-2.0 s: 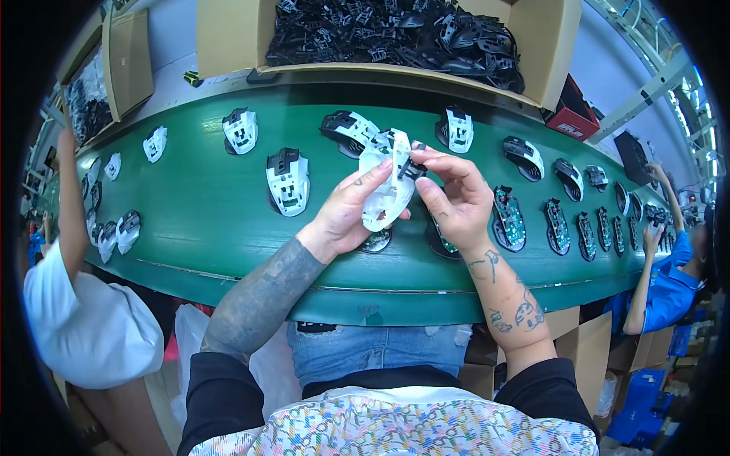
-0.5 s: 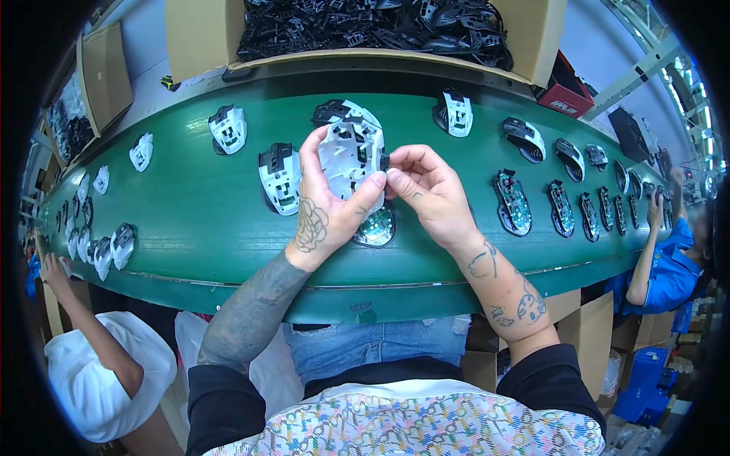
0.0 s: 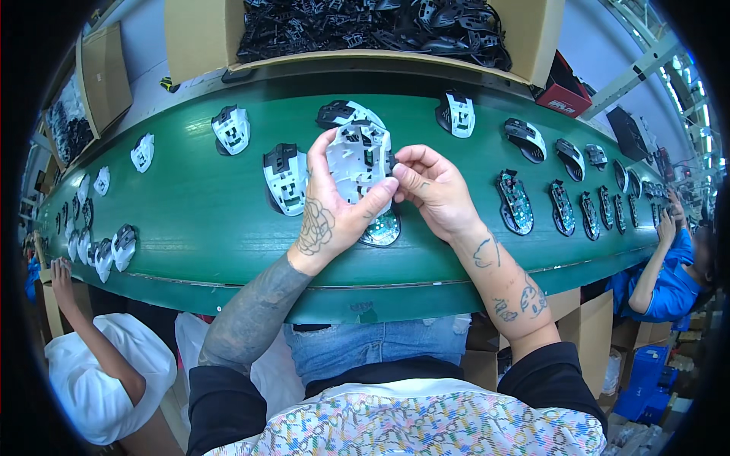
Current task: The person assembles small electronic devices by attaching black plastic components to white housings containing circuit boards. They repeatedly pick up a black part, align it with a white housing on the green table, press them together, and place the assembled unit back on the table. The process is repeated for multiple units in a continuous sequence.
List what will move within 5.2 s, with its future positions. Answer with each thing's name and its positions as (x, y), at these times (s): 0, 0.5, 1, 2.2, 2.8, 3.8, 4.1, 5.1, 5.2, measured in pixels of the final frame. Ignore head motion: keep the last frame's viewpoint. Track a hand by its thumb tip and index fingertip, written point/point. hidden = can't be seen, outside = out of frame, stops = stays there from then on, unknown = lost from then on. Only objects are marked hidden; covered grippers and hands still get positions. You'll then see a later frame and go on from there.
white mouse housing: (360, 162) (354, 165) (344, 158) (319, 146) (324, 154) (300, 153) (200, 170) (198, 192) (198, 192)
white mouse housing: (143, 152) (143, 152) (143, 152) (143, 152) (143, 152) (143, 152) (143, 152) (172, 173) (192, 162)
black curved side panel: hidden hidden hidden (418, 54) (371, 146) (319, 158) (209, 184) hidden hidden
small black button piece: (390, 163) (382, 167) (344, 153) (330, 137) (337, 140) hidden hidden hidden hidden
left hand: (389, 185)/(339, 132) (387, 194)/(342, 132) (359, 173)/(348, 124) (326, 147)/(334, 121) (329, 148)/(327, 123) (271, 129)/(307, 128) (187, 137)/(224, 124) (132, 188)/(144, 159) (138, 170)/(170, 140)
right hand: (399, 170)/(395, 159) (380, 173)/(383, 157) (407, 93)/(410, 92) (426, 70)/(419, 61) (376, 170)/(370, 160) (343, 182)/(345, 146) (350, 178)/(348, 151) (354, 40)/(361, 34) (350, 37)/(357, 34)

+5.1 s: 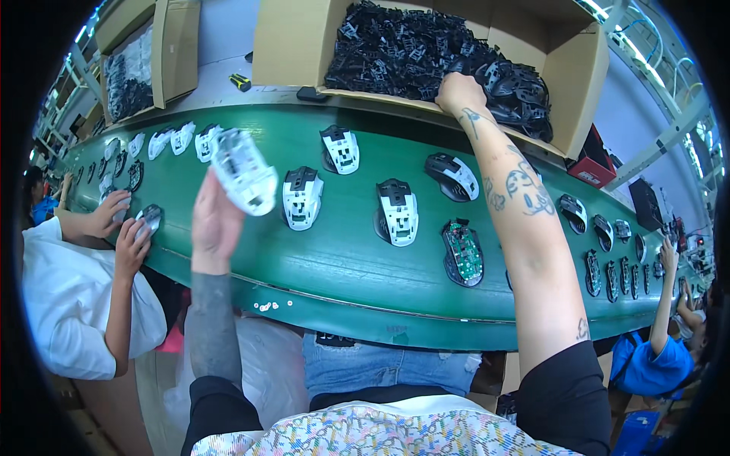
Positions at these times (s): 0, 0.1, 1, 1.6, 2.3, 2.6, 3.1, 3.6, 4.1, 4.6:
white mouse housing: (243, 171) (267, 168) (409, 201) (399, 192) (408, 184) (407, 179) (410, 183) (419, 197) (421, 200) (405, 187)
black curved side panel: hidden hidden hidden hidden hidden (474, 100) (462, 195) (446, 201) (434, 204) (403, 197)
small black button piece: hidden hidden (436, 192) (421, 183) (410, 181) (407, 172) (412, 174) (431, 190) hidden hidden
left hand: (210, 174)/(229, 149) (228, 159)/(269, 140) (428, 209)/(411, 174) (419, 199)/(406, 168) (410, 198)/(393, 161) (401, 181)/(399, 157) (402, 177)/(400, 161) (421, 199)/(406, 173) (428, 208)/(416, 172) (413, 208)/(402, 176)
right hand: (441, 94)/(446, 89) (439, 91)/(443, 88) (443, 210)/(439, 198) (429, 221)/(426, 194) (490, 124)/(496, 109) (490, 115)/(494, 103) (466, 194)/(469, 175) (453, 202)/(454, 176) (437, 209)/(443, 183) (425, 217)/(425, 189)

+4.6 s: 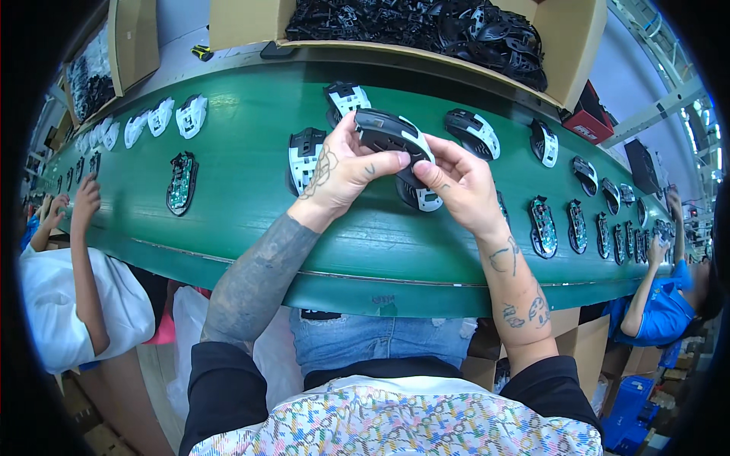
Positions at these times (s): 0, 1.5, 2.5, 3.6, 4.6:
white mouse housing: (394, 137) (271, 147) stops
white mouse housing: (192, 115) (204, 79) (367, 122) (411, 136) (389, 124)
small black button piece: hidden hidden (424, 49) (426, 131) (389, 111)
left hand: (403, 156)/(389, 122) (223, 81)/(195, 78) (372, 110)/(384, 100) (418, 155)/(393, 116) (388, 120)/(383, 113)
right hand: (418, 166)/(416, 136) (429, 38)/(428, 31) (435, 43)/(425, 34) (427, 171)/(431, 139) (499, 105)/(495, 110)

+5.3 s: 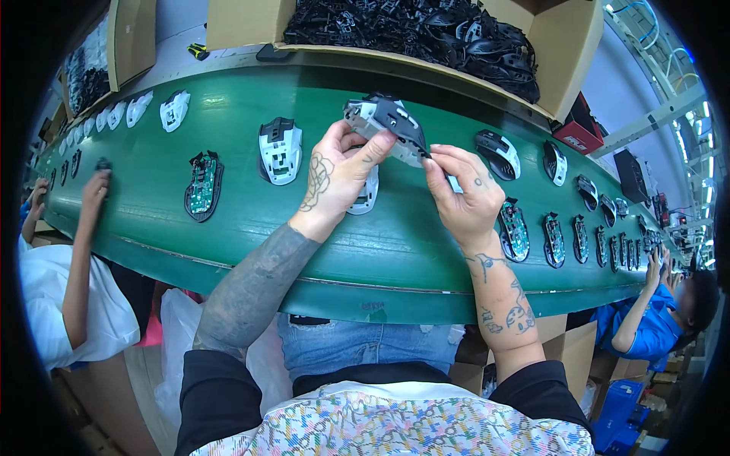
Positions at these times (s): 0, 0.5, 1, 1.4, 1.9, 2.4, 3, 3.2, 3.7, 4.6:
white mouse housing: (386, 130) (378, 136) (389, 153) (395, 144) (240, 85) (360, 79) stops
white mouse housing: (173, 109) (173, 109) (173, 109) (173, 109) (173, 109) (184, 101) (270, 90) (343, 103) (351, 124) (388, 165)
black curved side panel: (400, 123) (384, 143) (393, 174) (403, 155) (224, 98) hidden hidden hidden hidden hidden
small black button piece: hidden hidden hidden hidden hidden hidden hidden (385, 45) (424, 103) (418, 151)
left hand: (387, 139)/(374, 121) (386, 146)/(378, 122) (406, 184)/(391, 129) (386, 135)/(390, 123) (219, 53)/(240, 62) (194, 108)/(176, 93) (256, 75)/(289, 66) (338, 92)/(359, 86) (345, 108)/(371, 114) (403, 174)/(399, 160)
right hand: (430, 164)/(436, 158) (414, 175)/(420, 148) (416, 187)/(418, 147) (425, 171)/(417, 149) (423, 166)/(421, 146) (404, 31)/(407, 27) (396, 35)/(407, 25) (383, 46)/(389, 36) (434, 98)/(418, 85) (412, 167)/(421, 129)

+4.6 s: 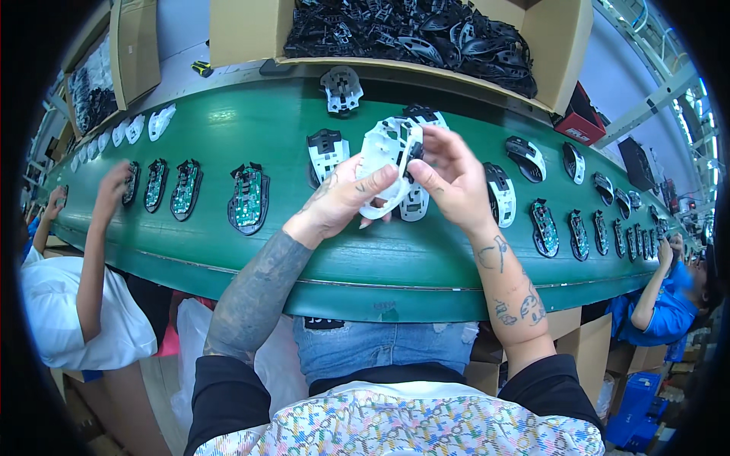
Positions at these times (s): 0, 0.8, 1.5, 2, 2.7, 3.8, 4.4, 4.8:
white mouse housing: (341, 90) (341, 90) (341, 90) (341, 90) (341, 90) (341, 90) (380, 89) (378, 103)
white mouse housing: (386, 165) (361, 142) (360, 148) (392, 169) (395, 177) (293, 106) (301, 98) (301, 98)
black curved side panel: hidden (450, 49) (453, 130) (428, 182) (401, 182) (278, 114) hidden hidden
small black button piece: (415, 152) (367, 134) (375, 134) (404, 154) hidden hidden hidden hidden
left hand: (400, 172)/(399, 162) (375, 148)/(366, 128) (359, 136)/(366, 132) (394, 160)/(376, 136) (396, 174)/(399, 147) (250, 77)/(277, 80) (359, 105)/(372, 95) (351, 125)/(358, 98)
right hand: (410, 167)/(417, 131) (457, 58)/(471, 53) (465, 168)/(459, 135) (436, 185)/(428, 167) (406, 184)/(419, 152) (413, 178)/(413, 156) (420, 174)/(420, 166) (421, 171)/(422, 166)

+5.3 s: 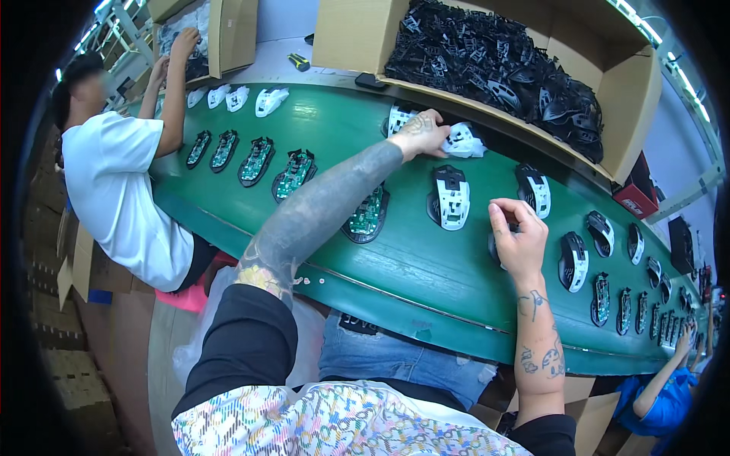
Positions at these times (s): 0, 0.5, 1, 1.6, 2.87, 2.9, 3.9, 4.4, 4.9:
white mouse housing: (270, 101) (274, 97) (291, 93) (450, 175) (432, 157) (432, 158) (421, 168) (411, 161) (409, 164)
black curved side panel: hidden hidden hidden hidden hidden hidden (471, 176) (437, 175) (437, 182)
small black button piece: hidden hidden hidden (491, 156) (442, 164) (443, 164) (448, 164) hidden hidden
left hand: (456, 125)/(444, 126) (283, 96)/(268, 84) (290, 90)/(282, 91) (477, 177)/(465, 148) (449, 182)/(439, 151) (448, 182)/(439, 152) (447, 168)/(447, 158) (441, 175)/(439, 158) (434, 184)/(438, 161)
right hand: (494, 209)/(496, 206) (537, 146)/(529, 138) (478, 99)/(486, 96) (495, 162)/(498, 146) (496, 154)/(506, 135) (507, 138)/(517, 123) (471, 199)/(471, 185) (446, 203)/(457, 181) (445, 201)/(454, 179)

